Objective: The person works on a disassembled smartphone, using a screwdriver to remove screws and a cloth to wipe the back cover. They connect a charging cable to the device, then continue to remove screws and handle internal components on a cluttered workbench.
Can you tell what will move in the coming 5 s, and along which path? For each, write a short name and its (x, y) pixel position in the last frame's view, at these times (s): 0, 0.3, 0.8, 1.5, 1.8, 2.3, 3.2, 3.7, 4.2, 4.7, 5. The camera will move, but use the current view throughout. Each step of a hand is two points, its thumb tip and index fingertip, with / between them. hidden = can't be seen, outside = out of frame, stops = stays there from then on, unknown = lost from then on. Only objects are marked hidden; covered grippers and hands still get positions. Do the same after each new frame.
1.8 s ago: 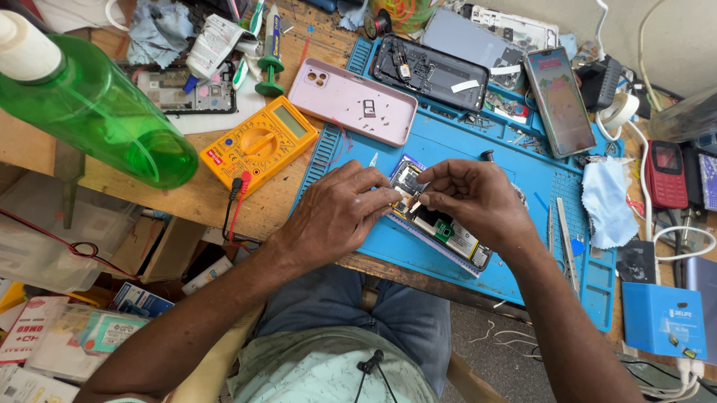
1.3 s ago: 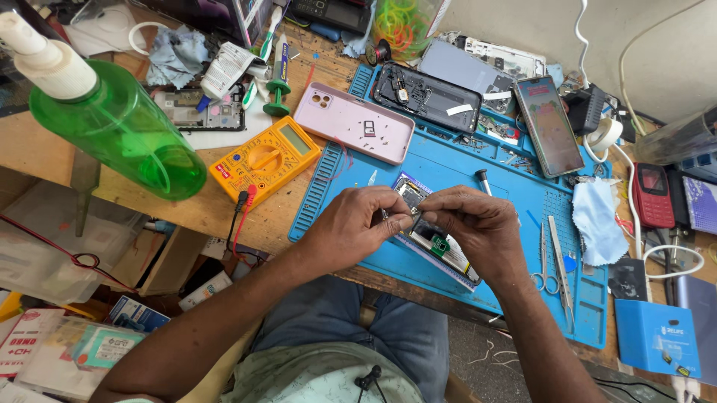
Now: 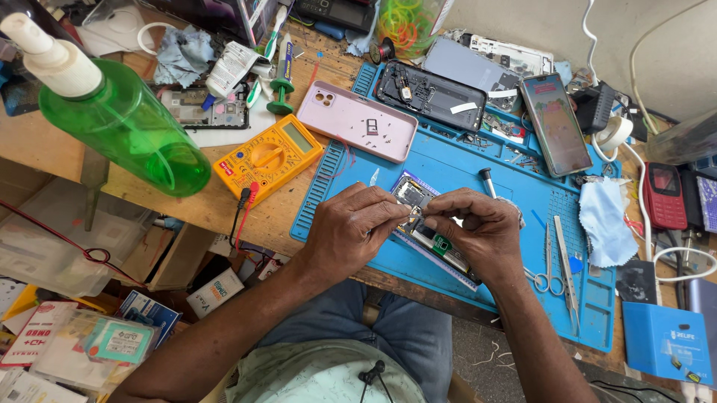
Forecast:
black and silver precision screwdriver: (490, 185) (490, 185) (490, 185) (490, 185) (490, 185) (490, 185) (492, 201) (496, 174) (458, 89) (437, 86) (439, 89)
small metal bracket: (416, 212) (418, 212) (416, 212) (433, 207) (418, 216) (414, 218) hidden hidden hidden hidden hidden
left hand: (402, 221)/(404, 211) (403, 220)/(405, 210) (404, 218)/(401, 214) (387, 217)/(393, 203) (389, 223)/(398, 212) (389, 235)/(407, 225) (397, 239)/(412, 218) (400, 244)/(413, 217) stops
right hand: (428, 224)/(430, 210) (428, 224)/(430, 209) (430, 216)/(429, 204) (439, 212)/(436, 198) (423, 213)/(417, 202) (424, 214)/(420, 205) (503, 223)/(503, 207) (500, 194)/(506, 188) (440, 101)/(466, 72) (421, 99)/(441, 74) (425, 102)/(447, 75)

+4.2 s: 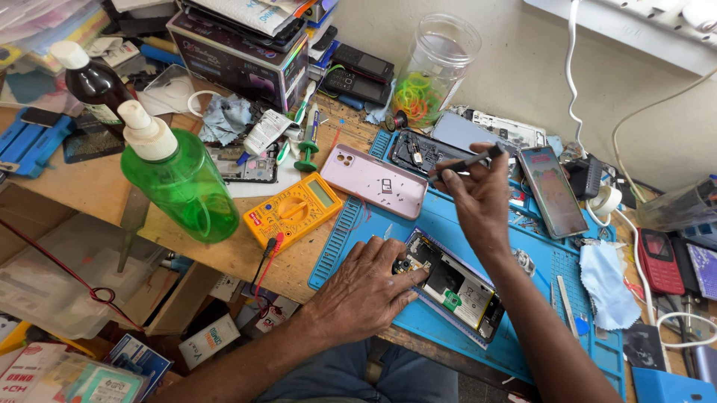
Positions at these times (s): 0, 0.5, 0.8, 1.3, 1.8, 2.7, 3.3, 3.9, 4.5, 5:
black and silver precision screwdriver: (466, 163) (447, 159) (450, 162) (501, 257) (492, 262) (487, 262) (455, 250) (454, 256) (461, 256) (504, 253)
right hand: (449, 171)/(472, 148) (432, 168)/(450, 148) (435, 171)/(455, 150) (478, 260)/(510, 242) (465, 269)/(496, 250) (464, 269)/(492, 249) (449, 259)/(469, 223) (439, 267)/(442, 225) (442, 267)/(455, 219) (484, 247)/(528, 216)

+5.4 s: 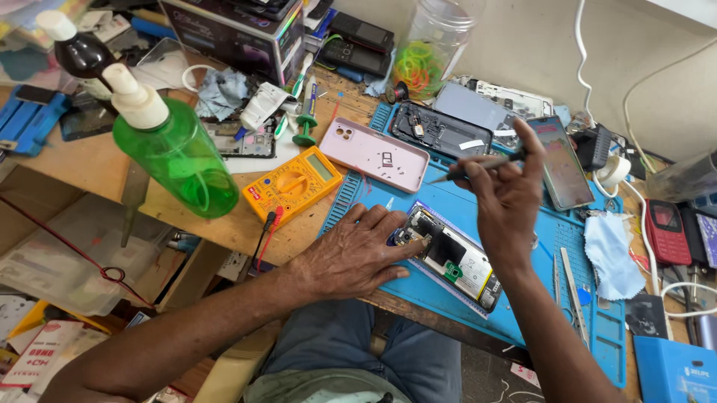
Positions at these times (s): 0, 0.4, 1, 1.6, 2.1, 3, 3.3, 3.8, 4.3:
black and silver precision screwdriver: (482, 166) (447, 145) (413, 126) (429, 123) (406, 134) (506, 241) (494, 246) stops
left hand: (407, 278)/(426, 244) (404, 275)/(420, 241) (404, 276)/(407, 238) (389, 258)/(400, 223) (399, 271)/(403, 233) (399, 261)/(409, 235) (398, 262)/(412, 238) (400, 263)/(413, 245) (400, 266)/(419, 247)
right hand: (471, 164)/(516, 122) (438, 147)/(471, 105) (406, 128)/(432, 82) (420, 125)/(454, 83) (398, 136)/(420, 92) (492, 232)/(551, 209) (483, 243)/(531, 219) (480, 244)/(527, 219) (478, 243)/(525, 219)

